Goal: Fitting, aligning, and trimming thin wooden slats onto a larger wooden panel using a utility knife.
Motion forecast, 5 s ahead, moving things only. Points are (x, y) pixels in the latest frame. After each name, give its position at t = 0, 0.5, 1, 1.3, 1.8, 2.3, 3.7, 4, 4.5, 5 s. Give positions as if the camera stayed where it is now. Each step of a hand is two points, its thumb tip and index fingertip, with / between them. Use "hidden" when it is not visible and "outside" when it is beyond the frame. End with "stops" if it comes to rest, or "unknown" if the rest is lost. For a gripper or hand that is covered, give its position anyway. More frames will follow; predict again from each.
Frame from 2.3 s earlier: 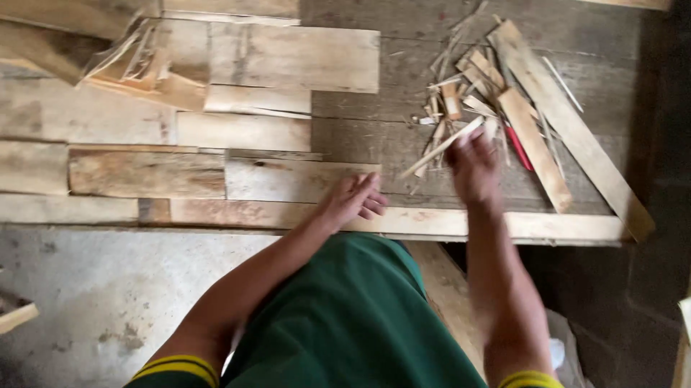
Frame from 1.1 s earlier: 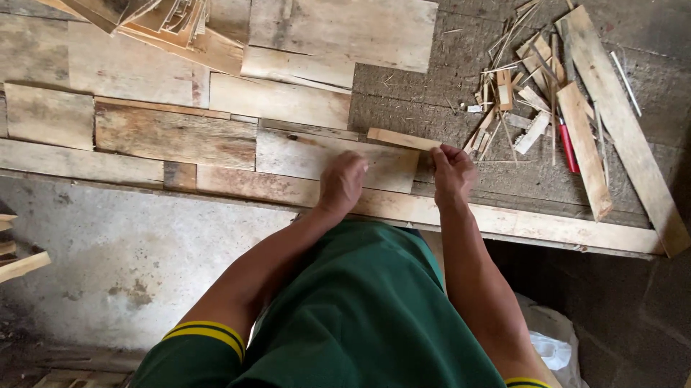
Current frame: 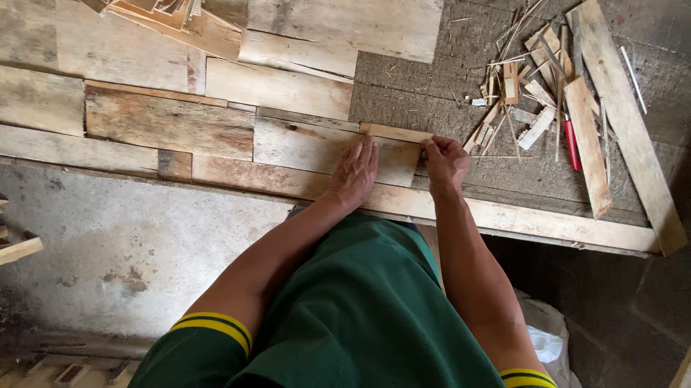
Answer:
wide tan wooden slat: (587, 148) (587, 148) (587, 148) (587, 148) (587, 148) (587, 148) (581, 135) (599, 129) (499, 156) (441, 150)
left hand: (370, 167)/(373, 143) (370, 167)/(372, 143) (369, 167)/(372, 143) (370, 167)/(371, 143) (369, 167)/(372, 142) (369, 164)/(378, 139) (378, 167)/(393, 146) stops
right hand: (428, 142)/(432, 140) (430, 143)/(432, 142) (429, 141)/(433, 140) (429, 141)/(434, 139) (431, 141)/(433, 141) (405, 159)/(406, 144) (572, 195)/(612, 159) (614, 185)/(614, 190) (472, 205)/(467, 185) (415, 209)/(439, 187)

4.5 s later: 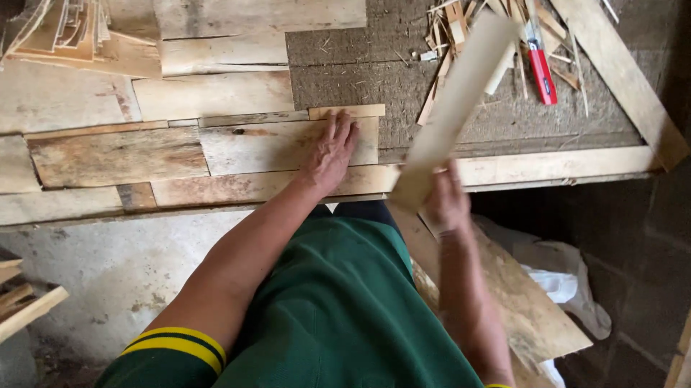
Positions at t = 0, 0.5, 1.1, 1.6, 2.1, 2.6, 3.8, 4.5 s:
wide tan wooden slat: (453, 110) (392, 119) (365, 130) (366, 128) (369, 128) (368, 126) (367, 126) (361, 133)
left hand: (343, 152)/(356, 122) (342, 150)/(351, 118) (330, 144)/(355, 114) (336, 144)/(353, 115) (339, 142)/(354, 115) (338, 141)/(353, 113) (363, 158)/(356, 117) (352, 149)/(361, 109)
right hand: (439, 167)/(433, 146) (384, 184)/(404, 155) (343, 188)/(383, 156) (348, 188)/(384, 163) (347, 187)/(384, 162) (350, 188)/(384, 166) (349, 188)/(382, 165) (480, 105)/(497, 89)

